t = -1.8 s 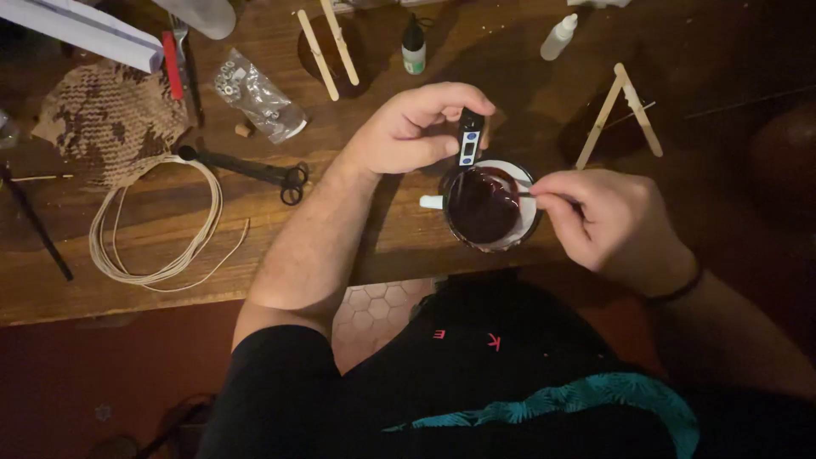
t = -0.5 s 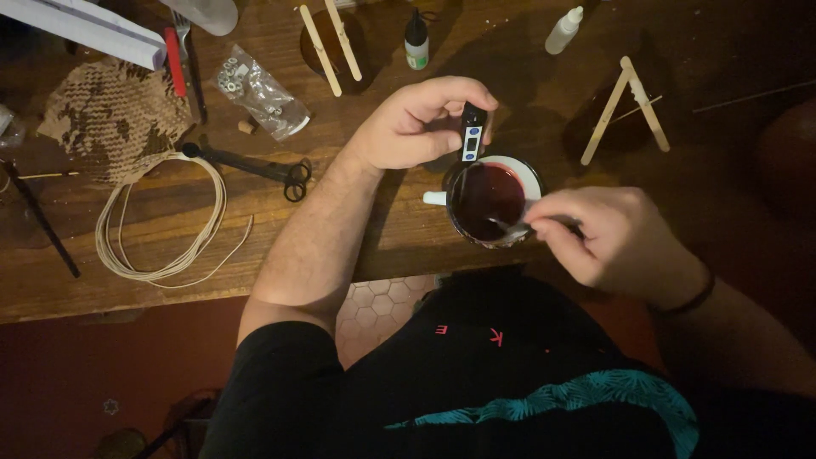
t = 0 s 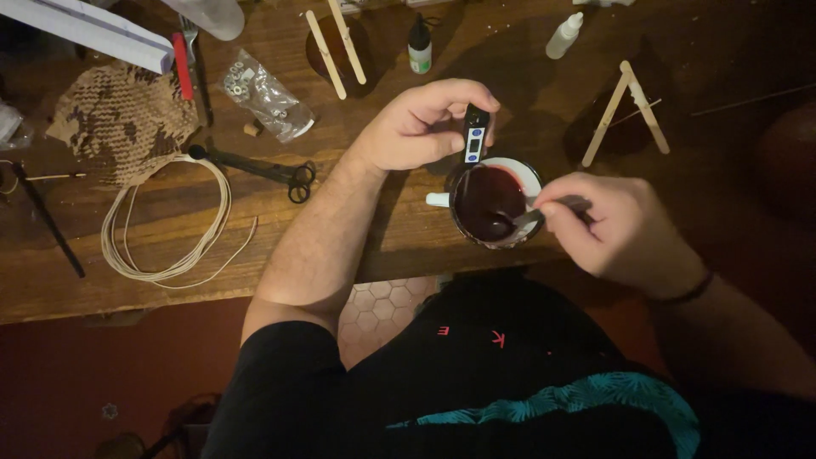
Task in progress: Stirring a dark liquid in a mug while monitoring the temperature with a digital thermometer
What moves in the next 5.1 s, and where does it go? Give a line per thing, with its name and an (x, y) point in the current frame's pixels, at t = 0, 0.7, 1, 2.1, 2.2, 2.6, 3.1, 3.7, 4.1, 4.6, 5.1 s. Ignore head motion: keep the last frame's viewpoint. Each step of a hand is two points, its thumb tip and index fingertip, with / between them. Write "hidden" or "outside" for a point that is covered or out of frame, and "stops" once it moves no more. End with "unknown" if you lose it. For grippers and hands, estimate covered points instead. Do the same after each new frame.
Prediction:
metal spoon: (530, 217) (518, 207) (529, 189) (529, 194) (511, 184) (513, 187) (521, 212) (521, 195) (515, 193) (524, 213) (526, 197)
left hand: (465, 141)/(491, 107) (466, 140)/(489, 106) (467, 140)/(491, 106) (466, 143)/(489, 112) (468, 142)/(489, 112) (466, 148)/(489, 121) (466, 154)/(492, 126) stops
right hand: (546, 205)/(540, 209) (537, 197)/(525, 199) (548, 185)/(540, 186) (551, 187)/(540, 189) (539, 192)/(530, 182) (536, 200)/(526, 191) (536, 205)/(530, 207) (538, 197)/(531, 189) (533, 203)/(524, 196) (541, 207)/(532, 208) (550, 196)/(536, 187)

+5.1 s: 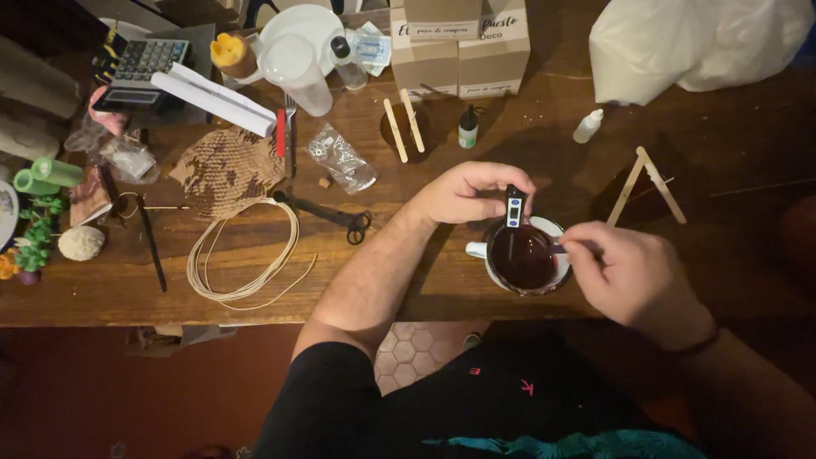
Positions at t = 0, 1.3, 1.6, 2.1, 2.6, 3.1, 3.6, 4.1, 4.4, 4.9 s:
right hand: (576, 248)/(564, 241) (563, 255)/(553, 253) (562, 256)/(551, 249) (572, 258)/(564, 259) (582, 248)/(576, 252) (566, 251)/(556, 244) (564, 259)/(554, 254) (578, 242)/(568, 244) (570, 248)/(560, 249) (574, 245)/(567, 245)

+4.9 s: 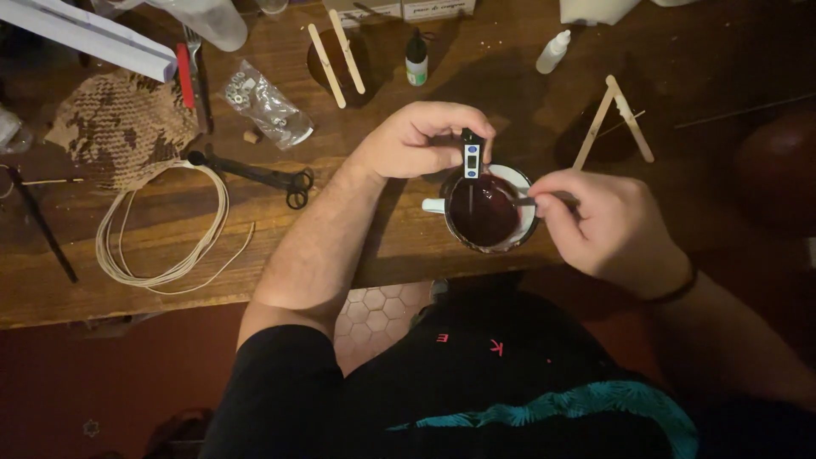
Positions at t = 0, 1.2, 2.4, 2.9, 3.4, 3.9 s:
metal spoon: (525, 200) (525, 203) (508, 237) (517, 224) (523, 208) (517, 237)
left hand: (468, 161)/(493, 134) (460, 149)/(487, 128) (465, 155)/(492, 109) (463, 166)/(493, 131) stops
right hand: (542, 198)/(534, 198) (544, 205)/(536, 201) (525, 229)/(519, 228) (535, 218)/(527, 220) (539, 203)/(529, 200) (534, 227)/(524, 229)

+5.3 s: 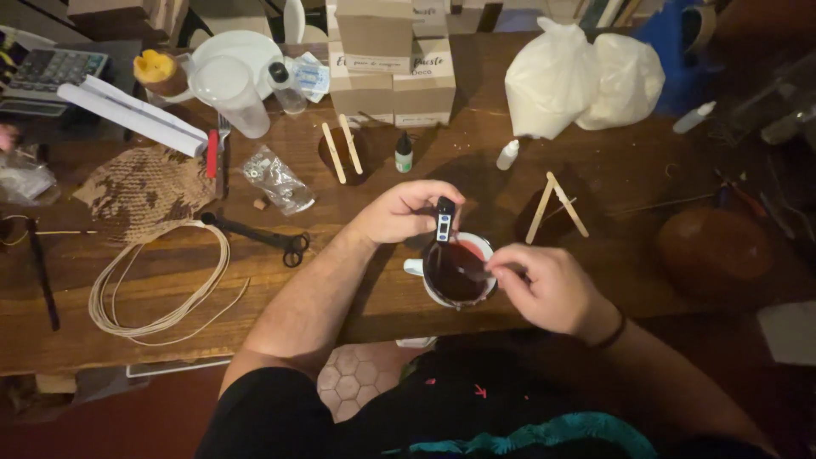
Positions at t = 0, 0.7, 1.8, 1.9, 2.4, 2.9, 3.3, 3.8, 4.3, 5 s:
digital probe thermometer: (444, 227) (442, 227) (441, 231) (441, 231) (444, 231) (443, 236) (442, 233) (440, 227) (440, 223) (430, 215)
metal spoon: (483, 273) (482, 264) (482, 279) (486, 268) (484, 282) (484, 260) (493, 272) (491, 270) (493, 268) (493, 253)
left hand: (440, 225)/(461, 199) (437, 224)/(460, 199) (437, 228)/(459, 206) (437, 228)/(459, 206) (441, 229)/(464, 208) (440, 233)/(464, 211) (439, 230)/(461, 208) (436, 224)/(457, 203) (437, 220)/(459, 199) (428, 210)/(449, 187)
right hand: (497, 269)/(487, 266) (499, 267)/(490, 265) (497, 282)/(488, 275) (503, 274)/(496, 265) (502, 283)/(494, 274) (503, 261)/(494, 256) (510, 266)/(500, 261) (505, 267)/(497, 264) (503, 255)/(497, 263) (511, 243)/(500, 250)

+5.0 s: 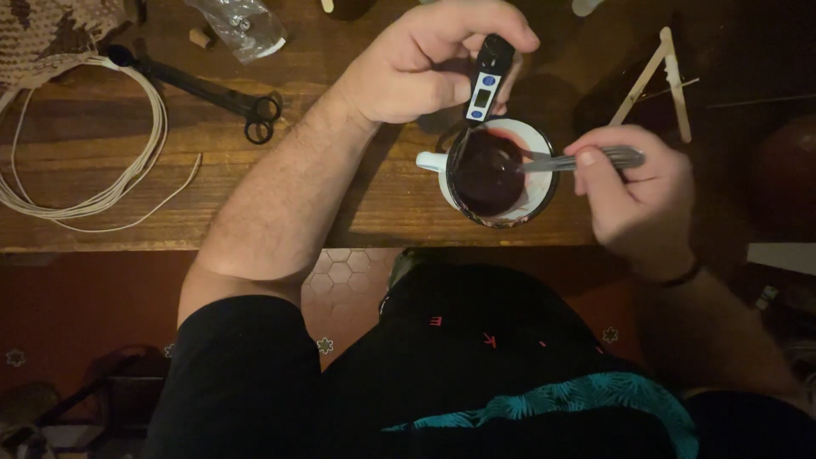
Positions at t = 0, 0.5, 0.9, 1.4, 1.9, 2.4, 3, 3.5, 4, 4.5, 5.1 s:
digital probe thermometer: (482, 96) (462, 71) (479, 79) (482, 80) (483, 79) (478, 80) (455, 67) (467, 71) (462, 67) (462, 80) (446, 62)
metal spoon: (556, 163) (564, 169) (609, 161) (640, 173) (643, 177) (561, 163) (568, 170) (649, 158) (629, 165) (540, 175) (555, 174)
left hand: (480, 87)/(529, 43) (449, 65)/(491, 30) (467, 74)/(518, 12) (473, 73)/(521, 16) (476, 72)/(523, 8) (470, 75)/(520, 11) (442, 61)/(458, 44) (457, 66)/outside (446, 63)/outside (446, 80)/(497, 12) (432, 64)/outside
right hand: (588, 151)/(569, 160) (611, 155)/(594, 161) (680, 163)/(661, 190) (704, 164)/(689, 176) (724, 160)/(706, 178) (598, 160)/(575, 162) (620, 152)/(605, 162) (744, 141)/(727, 150) (716, 167)/(682, 185) (573, 173)/(555, 174) (598, 176)/(594, 189)

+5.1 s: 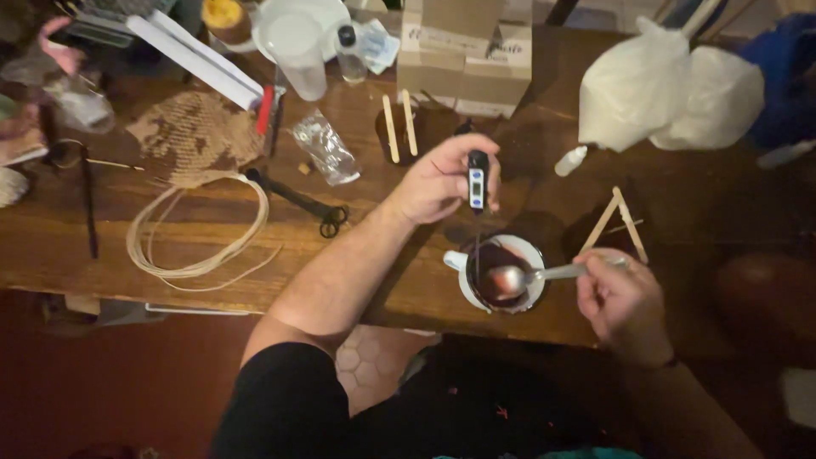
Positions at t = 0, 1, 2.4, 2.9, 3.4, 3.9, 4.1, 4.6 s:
digital probe thermometer: (477, 187) (489, 191) (494, 198) (495, 202) stops
metal spoon: (553, 272) (593, 263) (538, 276) (534, 280) (533, 263) (531, 260) (532, 278) (544, 272)
left hand: (469, 188)/(495, 151) (483, 187)/(481, 177) (491, 194)/(516, 164) (491, 200)/(515, 174) (484, 204)/(513, 177) stops
right hand: (585, 274)/(584, 284) (643, 255)/(635, 258) (555, 273)/(544, 274) (551, 274)/(543, 275) (551, 260)/(542, 260) (548, 258)/(538, 256) (545, 268)/(534, 272) (560, 264)/(551, 269)

